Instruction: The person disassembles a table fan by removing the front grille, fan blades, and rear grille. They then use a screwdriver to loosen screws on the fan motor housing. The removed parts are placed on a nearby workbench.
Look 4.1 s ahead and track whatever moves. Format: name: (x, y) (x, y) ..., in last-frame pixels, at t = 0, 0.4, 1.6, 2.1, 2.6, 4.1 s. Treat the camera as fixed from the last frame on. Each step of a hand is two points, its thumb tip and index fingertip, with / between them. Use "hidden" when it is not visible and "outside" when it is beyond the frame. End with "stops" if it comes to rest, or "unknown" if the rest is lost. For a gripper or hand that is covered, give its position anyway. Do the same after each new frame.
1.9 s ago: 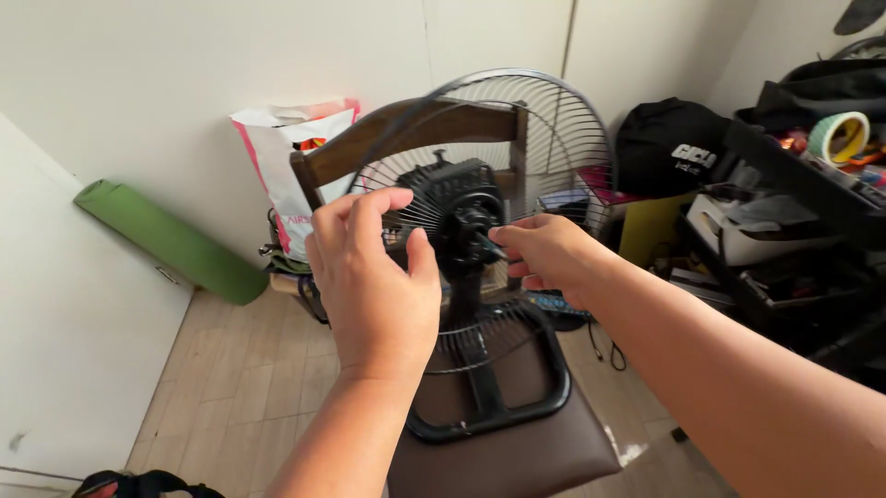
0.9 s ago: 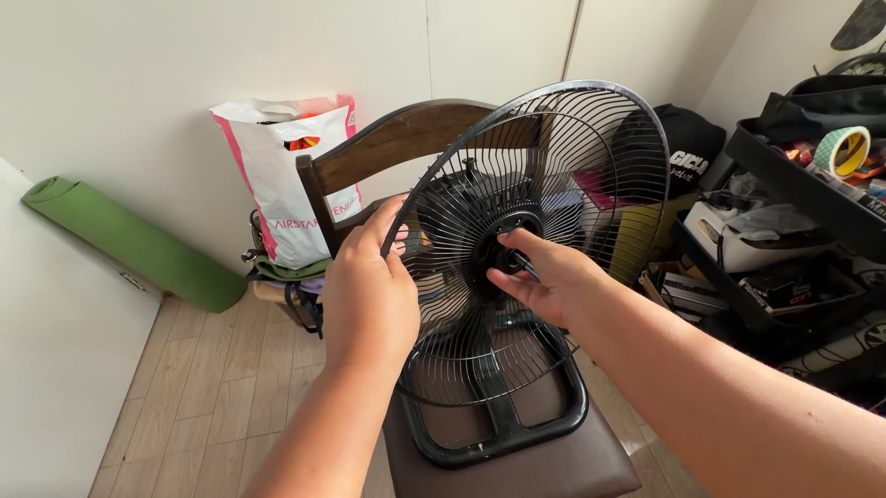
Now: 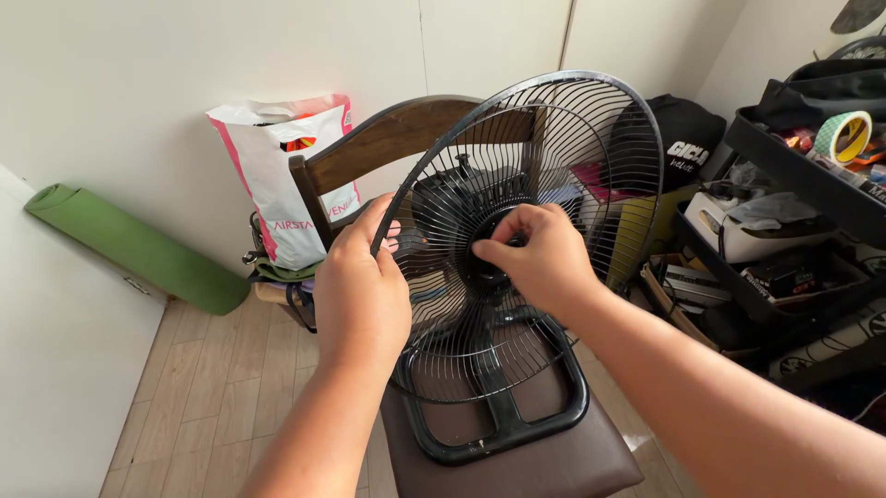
black wire rear fan grille: (508, 239) (509, 246) (518, 242) (510, 246) (515, 242) (565, 293)
black plastic ring nut: (505, 246) (507, 254) (513, 258) (509, 256) (515, 256) outside
left hand: (379, 247)/(388, 192) (380, 250)/(390, 197) (385, 254)/(397, 199) (393, 249)/(367, 189) (398, 250)/(365, 196) outside
right hand: (482, 251)/(507, 246) (539, 208)/(526, 234) (512, 287)/(523, 243) (525, 227)/(527, 263) (508, 286)/(524, 234) outside

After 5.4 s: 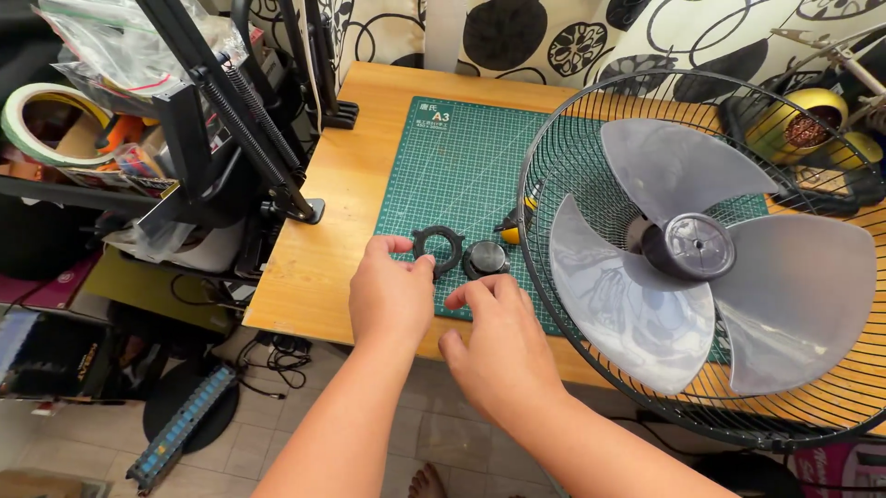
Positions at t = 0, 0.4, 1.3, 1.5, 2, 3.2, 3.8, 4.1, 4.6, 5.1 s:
black wire rear fan grille: hidden hidden hidden hidden outside outside outside outside outside (770, 290)
black plastic ring nut: (438, 249) (454, 279) stops
left hand: (428, 258)/(405, 249) (428, 287)/(402, 255) unknown
right hand: (449, 338)/(456, 302) (462, 345)/(460, 309) outside unknown

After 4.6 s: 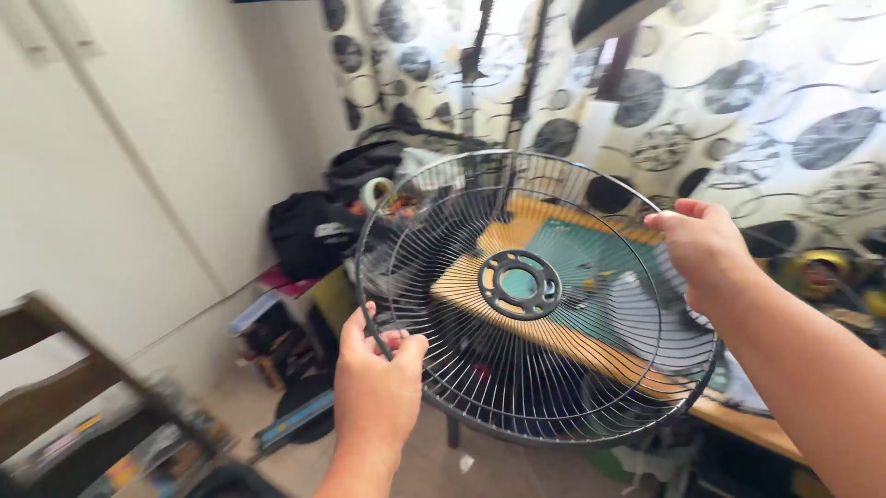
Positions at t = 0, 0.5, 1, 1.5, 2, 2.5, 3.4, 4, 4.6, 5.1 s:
black wire rear fan grille: (519, 285) (703, 287) (709, 295) (705, 289) (693, 274) (688, 271) (694, 294) (694, 294) hidden hidden
yellow and black stubby screwdriver: hidden (571, 277) (571, 277) (571, 277) (571, 277) (574, 282) (536, 202) (400, 298) (91, 450) (73, 467)
left hand: (420, 329)/(372, 304) (605, 302)/(582, 256) (630, 304)/(605, 267) (621, 297)/(566, 265) (534, 261)/(536, 249) (567, 280)/(577, 269) (534, 200)/(529, 185) (387, 317)/(388, 289) outside/(66, 472) outside/(9, 479)
right hand: (648, 218)/(676, 205) (874, 264)/(880, 265) (845, 289)/(864, 288) (784, 274)/(815, 251) (615, 232)/(615, 220) (608, 222)/(613, 214) (546, 193)/(545, 191) (397, 280)/(385, 303) (56, 457)/(65, 479) (1, 497)/(71, 461)

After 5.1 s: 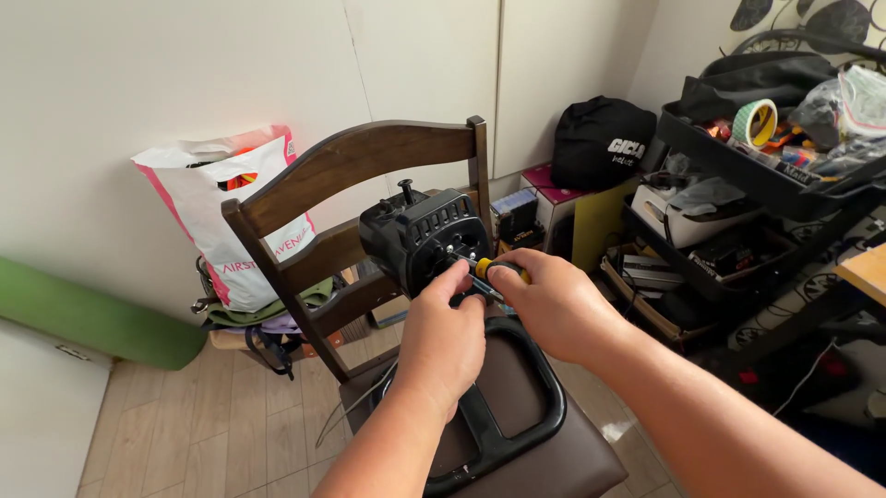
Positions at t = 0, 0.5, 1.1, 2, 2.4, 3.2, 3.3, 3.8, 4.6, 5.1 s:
yellow and black stubby screwdriver: (493, 270) (489, 267) (481, 265) (479, 263) (480, 262) (478, 256) (475, 259) (486, 259) (481, 257) (490, 264)
left hand: (477, 290)/(466, 256) (486, 289)/(473, 257) (475, 285)/(496, 290) (475, 283)/(494, 285) (478, 282)/(494, 284) (486, 289)/(495, 294) (487, 290)/(497, 298) (488, 287)/(494, 293) (474, 283)/(478, 287) (474, 247)/(467, 276)
right hand: (485, 270)/(501, 265) (489, 263)/(488, 273) (488, 259)/(482, 270) (487, 262)/(480, 271) (483, 265)/(485, 267) (482, 241)/(485, 262) (475, 262)/(492, 255) (475, 266)/(497, 248) (485, 282)/(467, 237) (471, 283)/(495, 263)

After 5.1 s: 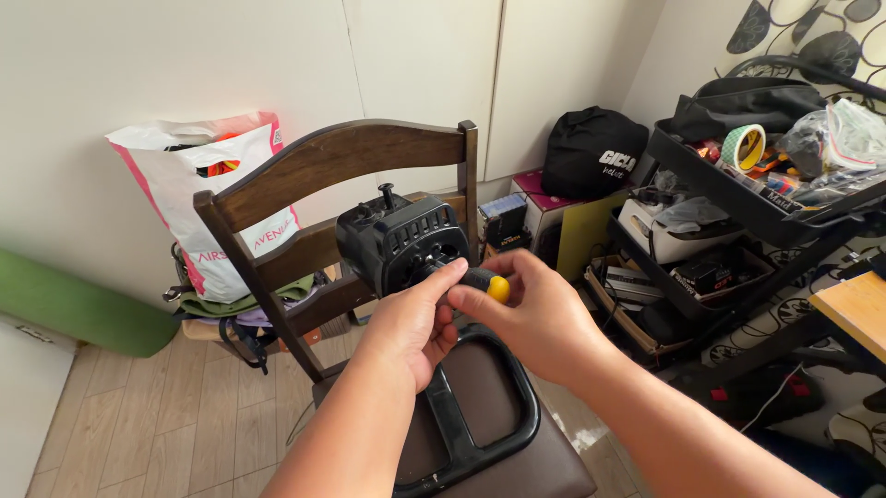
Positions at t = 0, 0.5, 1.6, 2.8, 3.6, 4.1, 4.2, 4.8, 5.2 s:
left hand: (459, 261)/(451, 290) (458, 260)/(459, 283) (461, 262)/(457, 279) (464, 266)/(469, 273) (458, 267)/(462, 280) stops
right hand: (454, 300)/(480, 279) (457, 314)/(486, 260) (453, 307)/(491, 261) (482, 272)/(491, 286) (470, 291)/(484, 287) (469, 274)/(478, 286) (476, 308)/(479, 264) (465, 305)/(473, 276) (468, 296)/(478, 279)

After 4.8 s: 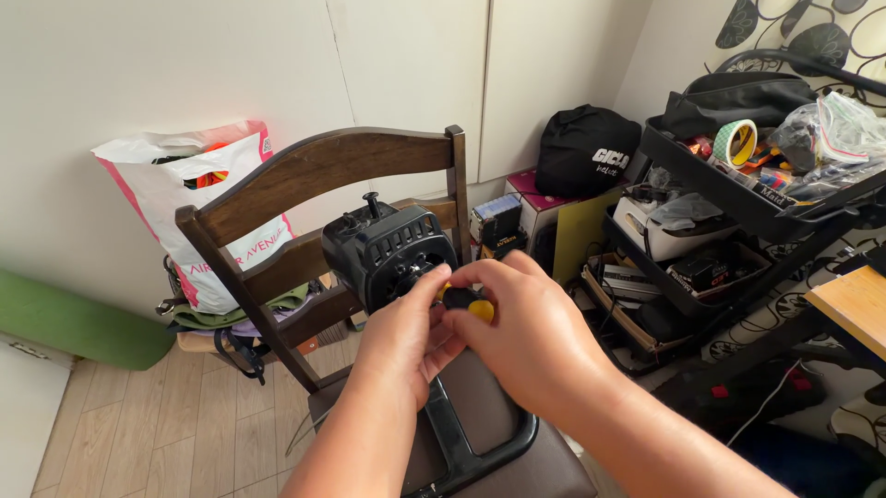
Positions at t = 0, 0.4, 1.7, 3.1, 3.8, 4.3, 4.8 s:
yellow and black stubby screwdriver: (460, 299) (466, 293) (469, 291) (478, 282) (461, 279) (463, 294) (459, 299)
left hand: (438, 272)/(445, 293) (440, 277)/(452, 291) (431, 276)/(443, 287) (410, 278)/(416, 287) stops
right hand: (456, 319)/(465, 287) (459, 309)/(470, 290) (470, 316)/(467, 269) (476, 277)/(490, 285) (466, 276)/(455, 289) (461, 290)/(468, 306) (446, 315)/(467, 292)

